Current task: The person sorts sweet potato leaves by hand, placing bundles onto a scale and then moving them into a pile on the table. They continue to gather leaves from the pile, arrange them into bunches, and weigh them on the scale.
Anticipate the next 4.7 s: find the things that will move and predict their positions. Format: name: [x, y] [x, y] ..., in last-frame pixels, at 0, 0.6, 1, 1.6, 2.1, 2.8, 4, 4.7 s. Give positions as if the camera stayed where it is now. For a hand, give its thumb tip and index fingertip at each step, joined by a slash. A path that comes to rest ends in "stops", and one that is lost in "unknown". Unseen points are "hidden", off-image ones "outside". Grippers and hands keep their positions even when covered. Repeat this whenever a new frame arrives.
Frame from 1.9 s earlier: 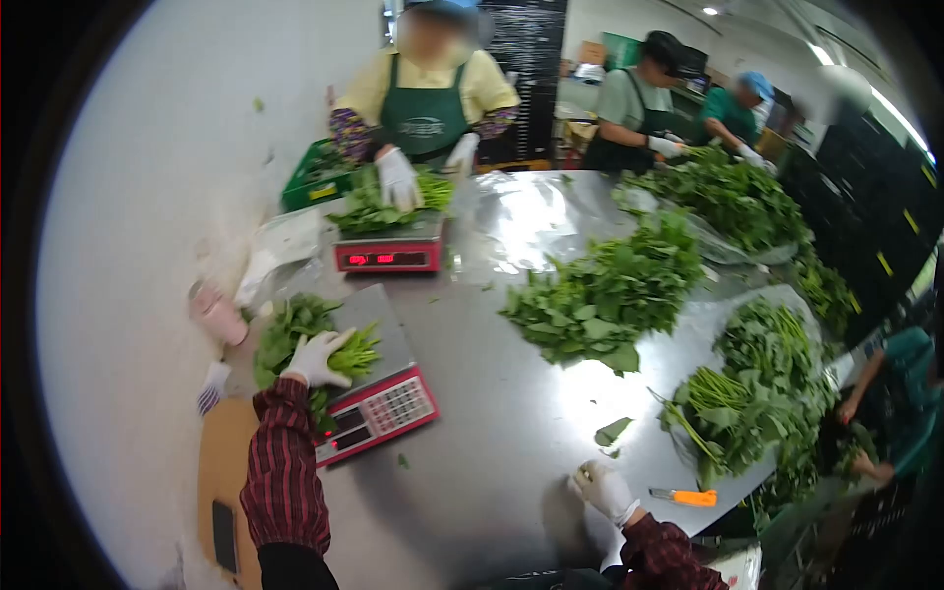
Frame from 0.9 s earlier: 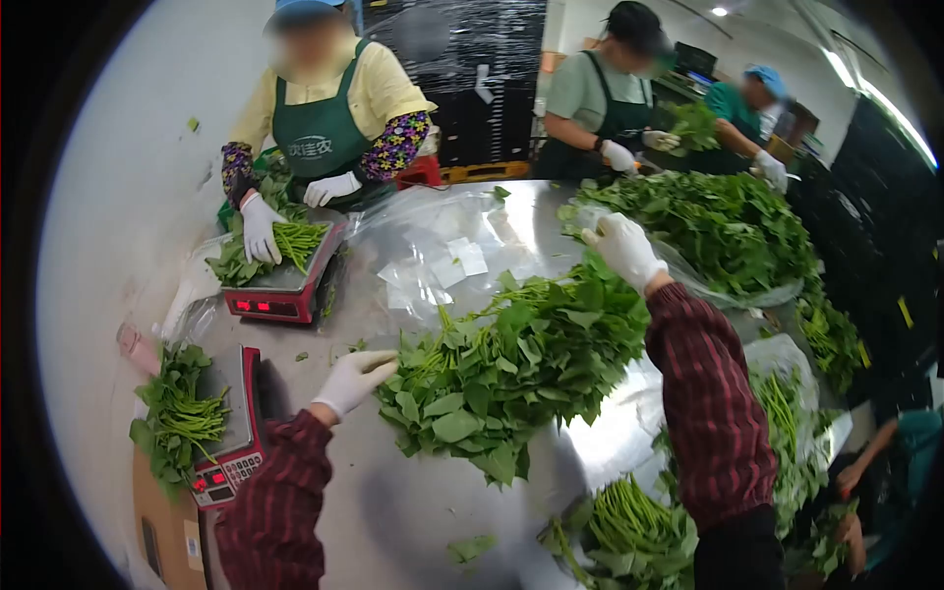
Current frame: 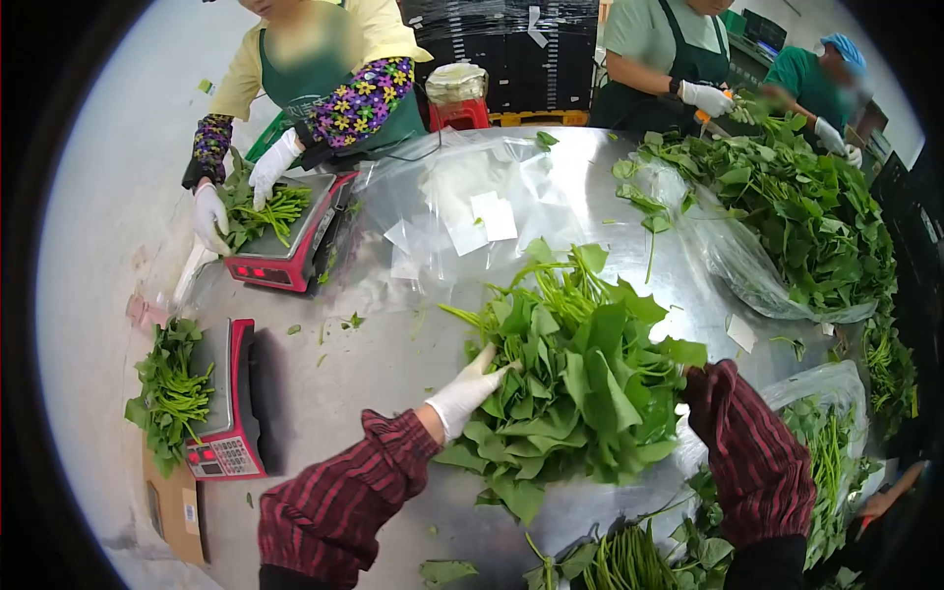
large pile of sweet potato leaves: [568, 376] [324, 531] [332, 485] [284, 519] stops
left hand: [517, 365]/[496, 346] [254, 467]/[310, 392] [309, 461]/[345, 470] [308, 584]/[299, 568] outside [252, 553]/[242, 539] [230, 541]/[222, 528] [260, 563]/[252, 550]
right hand: [631, 332]/[637, 362] [359, 538]/[332, 546] [325, 509]/[313, 504] outside/[362, 587] [325, 558]/[337, 577] [282, 542]/[303, 543] [233, 526]/[233, 524] [287, 544]/[279, 526]

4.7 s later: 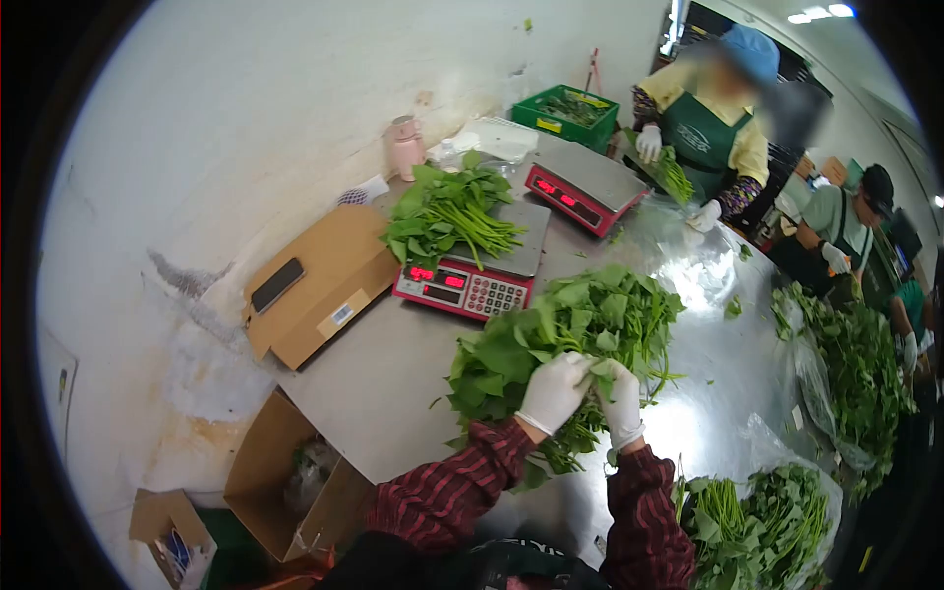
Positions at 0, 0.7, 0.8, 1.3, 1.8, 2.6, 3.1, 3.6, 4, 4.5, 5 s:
small bunch of sweet potato leaves: hidden hidden hidden hidden [508, 364] [510, 382] [542, 361] [536, 368] [541, 337] [433, 383] [419, 128]
left hand: [587, 374]/[588, 361] [564, 371]/[584, 351] [552, 335]/[570, 318] [548, 433]/[561, 404] [527, 395]/[530, 371] [527, 403]/[538, 385] [552, 382]/[555, 361] [550, 386]/[567, 386] [556, 337]/[567, 314] [453, 378]/[477, 363] [457, 187]/[475, 166]
right hand: [594, 374]/[597, 359] [784, 405]/[782, 394] [821, 429]/[811, 425] [631, 449]/[626, 436] [577, 436]/[575, 431] [587, 401]/[594, 417] [619, 418]/[607, 426] [658, 467]/[645, 470] [528, 457]/[517, 462] [477, 404]/[473, 420] [470, 400]/[474, 419]

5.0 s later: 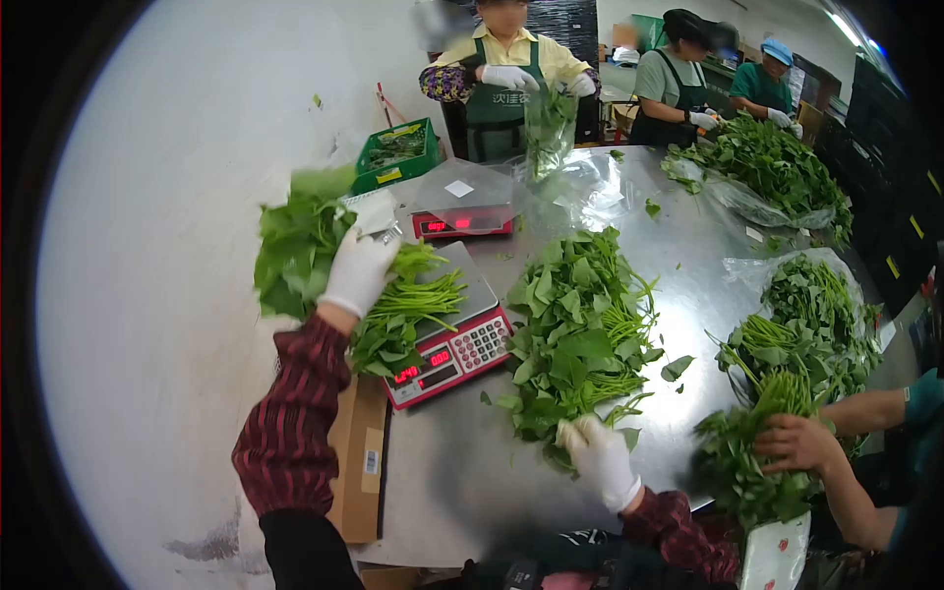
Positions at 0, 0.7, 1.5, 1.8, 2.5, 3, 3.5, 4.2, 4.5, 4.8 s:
small bunch of sweet potato leaves: [325, 248] [407, 255] hidden hidden hidden hidden hidden hidden hidden hidden
large bundle of sweet potato leaves: [755, 450] [755, 450] [725, 426] [743, 418] [717, 416] stops
left hand: [396, 277]/[400, 247] [441, 254]/[447, 235] [723, 458]/[725, 418] [748, 429]/[747, 396] [695, 462]/[702, 436] [706, 462]/[719, 428] [463, 404]/[461, 392] [387, 333]/[384, 332] [388, 334]/[386, 301] [388, 337]/[383, 311]
right hand: [563, 428]/[578, 438] [647, 491]/[653, 495] [804, 435]/[803, 437] [809, 390]/[813, 388] [720, 426]/[733, 426] [789, 386]/[788, 379] [773, 389]/[763, 393] [401, 318]/[413, 323] [398, 326]/[404, 325] [423, 284]/[432, 286]

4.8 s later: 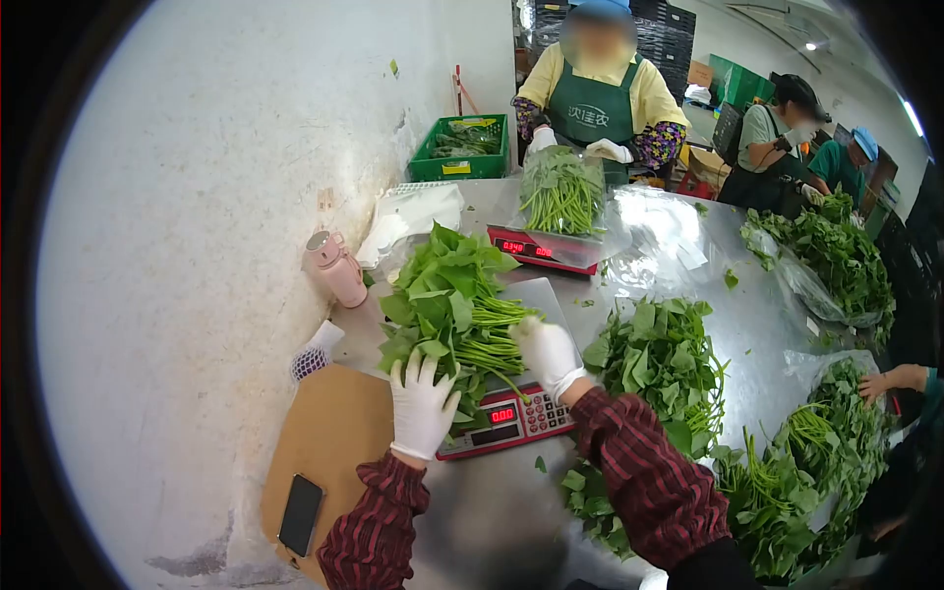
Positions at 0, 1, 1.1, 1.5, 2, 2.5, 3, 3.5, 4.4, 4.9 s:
few sweet potato leaf sprigs: [479, 351] [448, 350] [438, 305] [566, 512] [527, 556] [531, 570] [534, 584] outside [541, 582] [541, 582]
single sweet potato leaf sprig: hidden hidden hidden hidden hidden [510, 521] [463, 296] hidden hidden hidden
left hand: [458, 393]/[459, 363] [531, 364]/[530, 330] [532, 372]/[537, 334] [485, 486]/[490, 476] [582, 584]/[590, 571] [585, 507]/[585, 494] [488, 313]/[483, 318] outside [505, 510]/[504, 494] [445, 373]/[451, 350]
right hand: [510, 334]/[519, 338] [533, 360]/[525, 347] [592, 360]/[591, 346] [654, 553]/[655, 549] [628, 585]/[640, 576] [659, 585]/[668, 588] [659, 577]/[667, 578] outside/[622, 584] [617, 558]/[641, 546] [465, 379]/[484, 377]

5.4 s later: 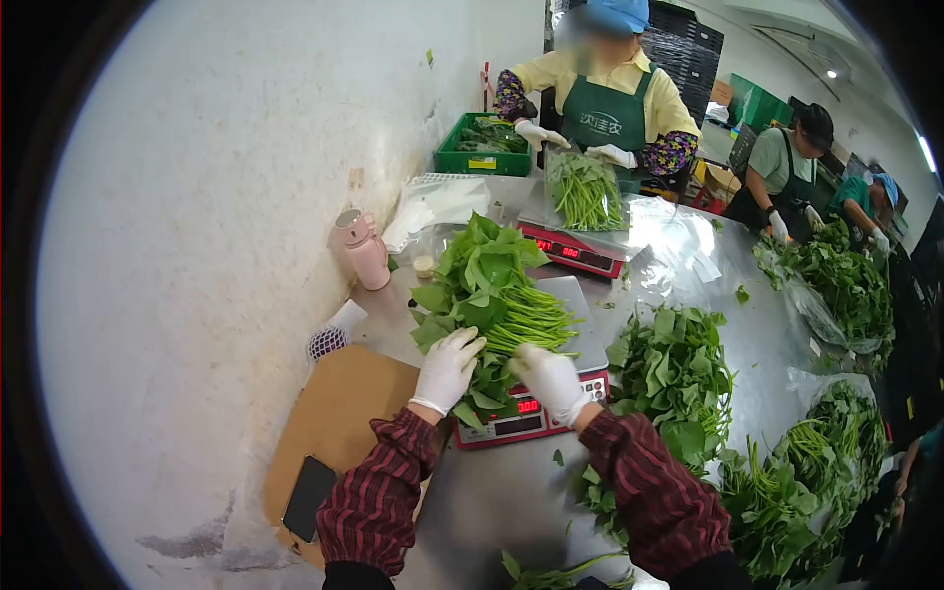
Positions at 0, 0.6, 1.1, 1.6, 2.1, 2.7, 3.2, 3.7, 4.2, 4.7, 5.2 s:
few sweet potato leaf sprigs: [549, 574] [549, 574] [549, 574] [549, 574] [549, 574] [549, 574] [549, 574] [534, 574] [615, 574] [686, 555] [578, 567]
left hand: [474, 359]/[483, 339] [473, 368]/[485, 341] [471, 370]/[485, 348] [572, 371]/[564, 356] [580, 372]/[580, 363] [504, 320]/[510, 304] [576, 418]/[584, 408] outside/[638, 570] [661, 577]/[660, 570] [738, 553]/[732, 548] [688, 537]/[685, 530]
right hand: [515, 361]/[525, 361] [570, 376]/[569, 373] [643, 370]/[643, 370] [603, 385]/[606, 380] [620, 355]/[615, 361] [725, 347]/[724, 361] unknown

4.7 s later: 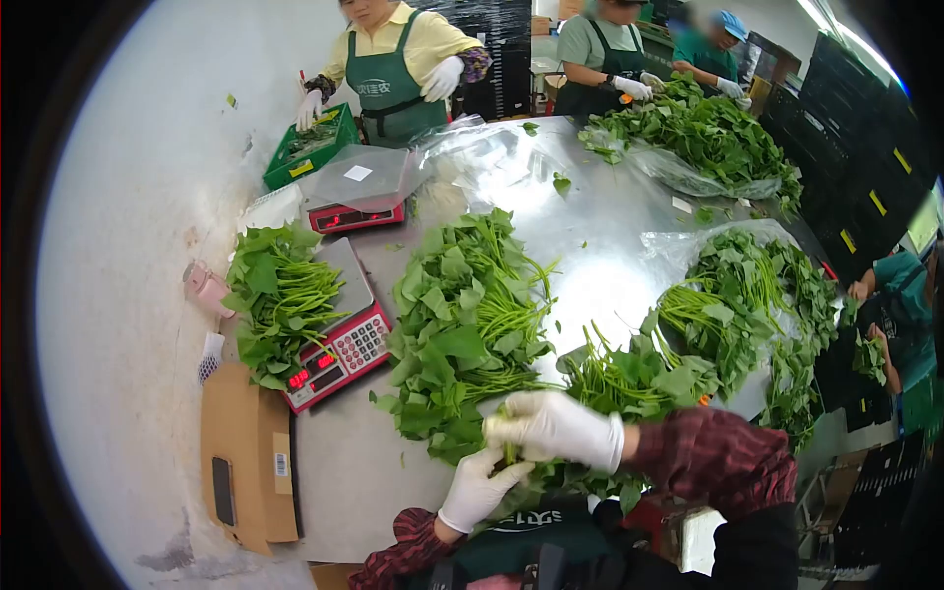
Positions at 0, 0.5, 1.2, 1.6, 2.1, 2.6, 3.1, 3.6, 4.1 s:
few sweet potato leaf sprigs: [509, 472] [397, 493] hidden hidden hidden hidden hidden hidden hidden
loose bunch of sweet potato leaves: hidden hidden [463, 379] [436, 379] [426, 368] [441, 386] [417, 395] [416, 426] [411, 428]
left hand: [526, 467]/[521, 460] [460, 451]/[453, 443] [526, 402]/[535, 352] [495, 378]/[499, 359] [479, 351]/[483, 323] [500, 397]/[503, 375] [466, 400]/[468, 380] [467, 425]/[467, 400] [466, 426]/[464, 405]
right hand: [499, 427]/[516, 422] [539, 311]/[538, 310] [543, 396]/[546, 393] [470, 332]/[487, 328] [502, 317]/[515, 336] [654, 213]/[643, 217] [492, 364]/[492, 363] [452, 345]/[459, 351] [444, 363]/[453, 359]

